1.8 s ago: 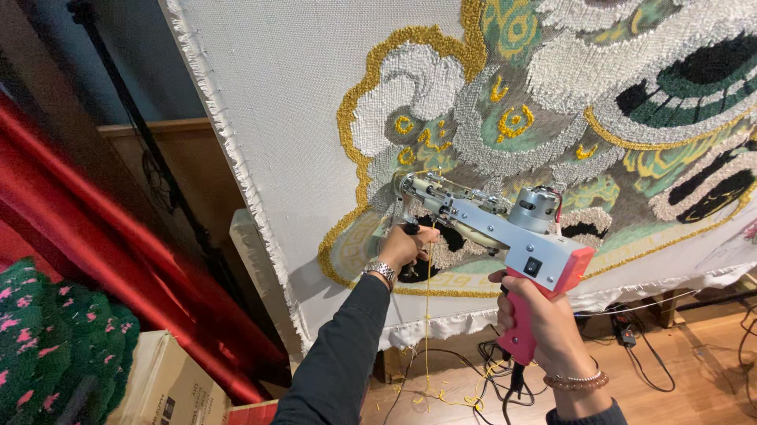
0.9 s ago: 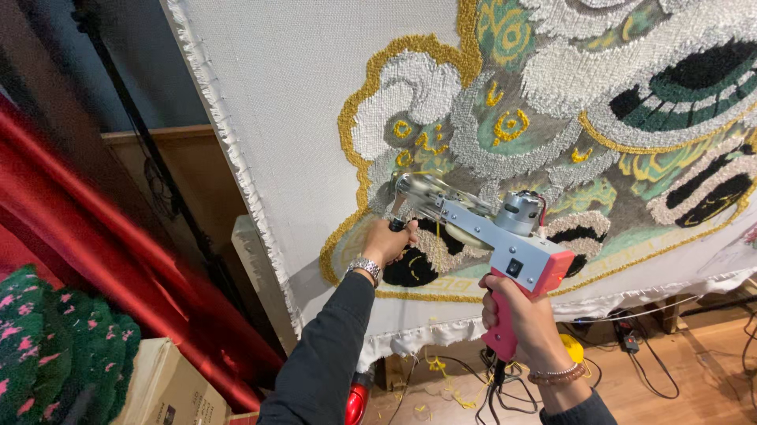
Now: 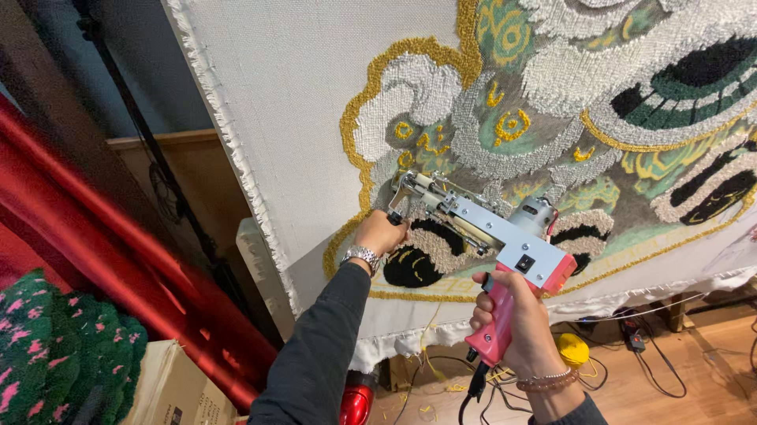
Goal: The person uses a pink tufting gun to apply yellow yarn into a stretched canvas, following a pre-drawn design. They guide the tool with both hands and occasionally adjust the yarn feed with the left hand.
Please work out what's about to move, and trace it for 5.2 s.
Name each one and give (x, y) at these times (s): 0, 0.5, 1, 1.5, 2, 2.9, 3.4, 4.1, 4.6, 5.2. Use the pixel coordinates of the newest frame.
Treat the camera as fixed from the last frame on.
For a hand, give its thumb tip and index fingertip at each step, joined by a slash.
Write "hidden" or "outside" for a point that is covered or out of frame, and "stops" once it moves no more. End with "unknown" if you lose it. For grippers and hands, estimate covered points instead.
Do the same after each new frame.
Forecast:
pink and silver tufting gun: (503, 241) (509, 238) (514, 239) (553, 257) (573, 271) (577, 275) (575, 276) stops
yellow yarn strand: (431, 325) (440, 323) (449, 318) (450, 293) (461, 336) (476, 305) stops
left hand: (410, 223)/(403, 239) (411, 220)/(405, 234) (416, 222)/(401, 228) (457, 234)/(458, 237) (470, 240)/(456, 235) (411, 211)/(405, 213) (405, 196)/(400, 195) (414, 219)/(409, 221) (405, 196)/(400, 197) (406, 202)/(400, 203)
right hand: (498, 276)/(480, 281) (504, 273)/(484, 279) (511, 277)/(488, 281) (566, 309)/(531, 305) (583, 328)/(547, 313) (586, 338)/(551, 322) (582, 339)/(549, 323) (580, 341)/(546, 324) stops

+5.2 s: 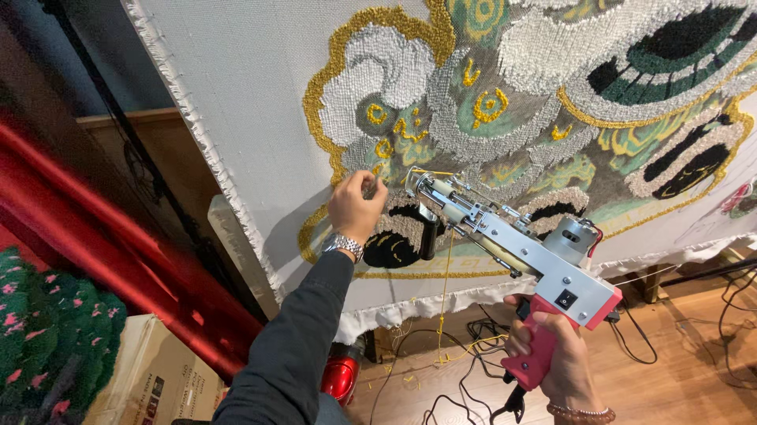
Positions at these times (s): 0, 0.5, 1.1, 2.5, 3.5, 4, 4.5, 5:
pink and silver tufting gun: (537, 256) (536, 258) (535, 256) (537, 260) (528, 240) (530, 241) (534, 244) (532, 238)
yellow yarn strand: (445, 283) (439, 284) (441, 283) (443, 281) (425, 287) stops
left hand: (379, 181)/(373, 183) (375, 175)/(372, 180) (377, 179)/(374, 181) (381, 166)/(383, 153) (435, 238)/(427, 239) (431, 240)/(433, 243) (432, 234)/(435, 238) (427, 234)/(433, 239)
right hand: (539, 316)/(509, 302) (538, 318)/(509, 303) (538, 317)/(508, 302) (538, 320)/(507, 304) (556, 289)/(518, 286) (555, 291)/(521, 289) (549, 293)/(516, 286) (551, 287)/(517, 281)

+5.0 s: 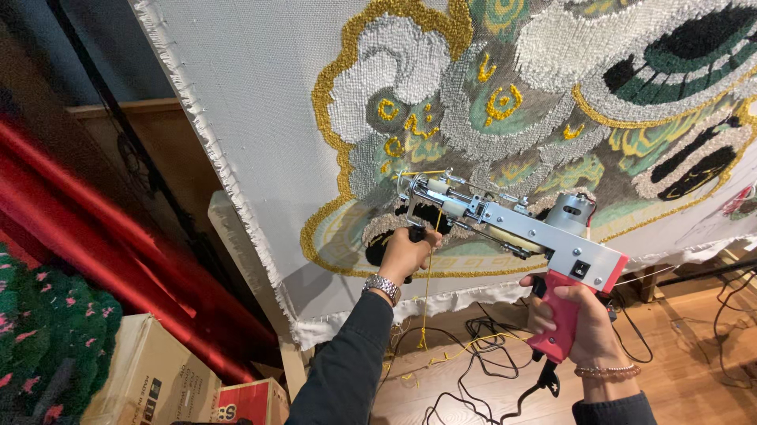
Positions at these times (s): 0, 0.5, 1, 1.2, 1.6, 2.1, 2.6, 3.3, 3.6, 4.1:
pink and silver tufting gun: (542, 238) (531, 228) (509, 243) (493, 241) (495, 239) (485, 237) (488, 243) (555, 264) (590, 274) (560, 263)
yellow yarn strand: (427, 286) (429, 293) (419, 311) (418, 313) (420, 312) (416, 315) (414, 315) (428, 322) (456, 302) (445, 314)
left hand: (434, 233)/(438, 239) (430, 238)/(433, 246) (414, 266)/(417, 262) (408, 263)/(411, 258) (409, 265)/(412, 258) (403, 269)/(405, 264) (402, 272)/(405, 268) (440, 272)/(418, 232) (282, 222)/(335, 181) (455, 262)/(437, 223)
right hand: (562, 289)/(526, 282) (564, 260)/(529, 278) (537, 255)/(529, 265) (539, 253)/(527, 262) (631, 242)/(571, 223) outside/(751, 203) outside/(687, 212) (571, 296)/(559, 296) (608, 306)/(597, 300) (582, 297)/(563, 300)

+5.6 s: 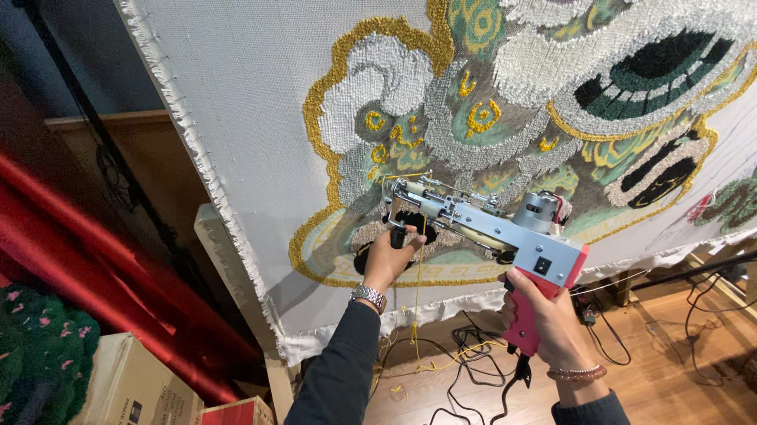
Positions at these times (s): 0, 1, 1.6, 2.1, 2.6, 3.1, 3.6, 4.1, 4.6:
pink and silver tufting gun: (511, 236) (478, 234) (488, 235) (535, 236) (526, 240) (518, 233) (484, 232) (476, 226) (479, 227)
left hand: (425, 239)/(413, 235) (403, 211)/(400, 221) (409, 214)/(402, 224) (441, 234)/(438, 237) (435, 240)/(434, 244) (429, 237)/(428, 243) (415, 221)/(411, 223) (405, 212)/(402, 218) (406, 209)/(403, 218)
right hand: (513, 273)/(503, 280) (464, 270)/(471, 279) (478, 275)/(474, 274) (541, 281)/(522, 278) (534, 287)/(515, 285) (524, 277)/(508, 277) (480, 270)/(471, 267) (468, 264)/(463, 270) (473, 266)/(467, 269)

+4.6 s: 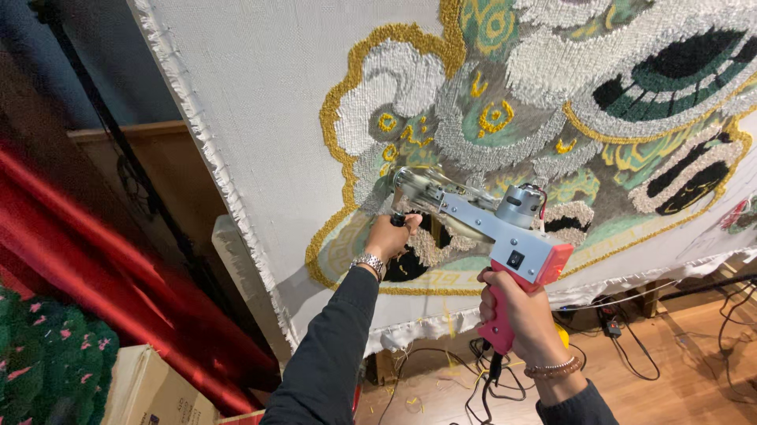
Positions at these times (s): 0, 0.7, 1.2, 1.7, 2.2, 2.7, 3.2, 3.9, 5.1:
pink and silver tufting gun: (496, 234) (537, 242) (570, 249) (546, 249) (519, 237) (501, 239) (498, 236) (504, 233) (568, 254)
yellow yarn strand: (440, 286) (437, 296) (452, 293) (437, 296) (433, 291) (419, 289) (423, 286) (432, 281) (457, 296)
left hand: (421, 215)/(417, 224) (451, 232)/(446, 227) (467, 243)/(460, 246) (451, 246)/(450, 250) (439, 232)/(438, 236) (427, 235)/(422, 238) (418, 223)/(410, 235) (420, 217)/(416, 229) (464, 243)/(463, 241)
right hand: (490, 275)/(484, 278) (542, 291)/(520, 283) (576, 303)/(551, 297) (554, 298)/(529, 293) (519, 283)/(504, 279) (499, 281)/(487, 277) (492, 280)/(481, 278) (496, 280)/(488, 280) (578, 309)/(548, 300)

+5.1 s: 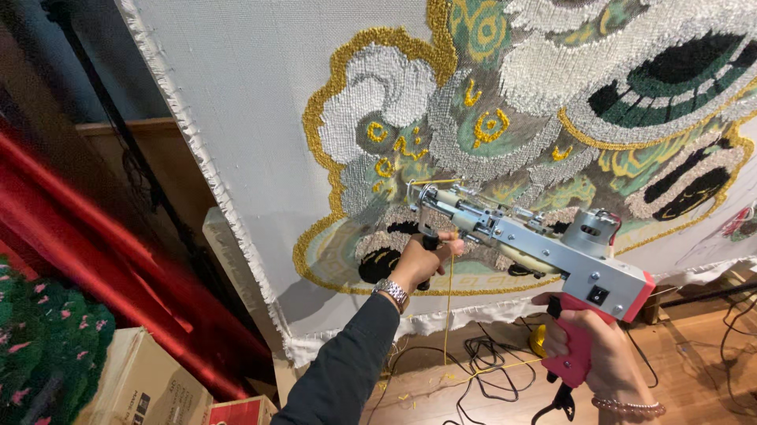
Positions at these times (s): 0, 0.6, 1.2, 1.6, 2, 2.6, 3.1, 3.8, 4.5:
pink and silver tufting gun: (562, 257) (537, 257) (526, 247) (502, 240) (501, 236) (480, 239) (486, 241) (486, 237) (492, 236)
yellow yarn strand: (450, 295) (433, 296) (428, 295) (424, 288) (423, 286) (417, 282) (429, 278) stops
left hand: (459, 243)/(459, 240) (440, 247)/(443, 251) (434, 248)/(436, 250) (428, 228)/(430, 230) (427, 230)/(428, 233) (413, 218)/(405, 239) (411, 216)/(409, 225) (403, 219)/(389, 238) (404, 216)/(392, 231)
right hand: (567, 314)/(539, 303) (543, 309)/(520, 299) (531, 298)/(510, 290) (504, 286)/(490, 277) (501, 275)/(488, 269) (483, 285)/(482, 265) (480, 289)/(476, 283) (475, 287)/(465, 286) (476, 283)/(466, 282)

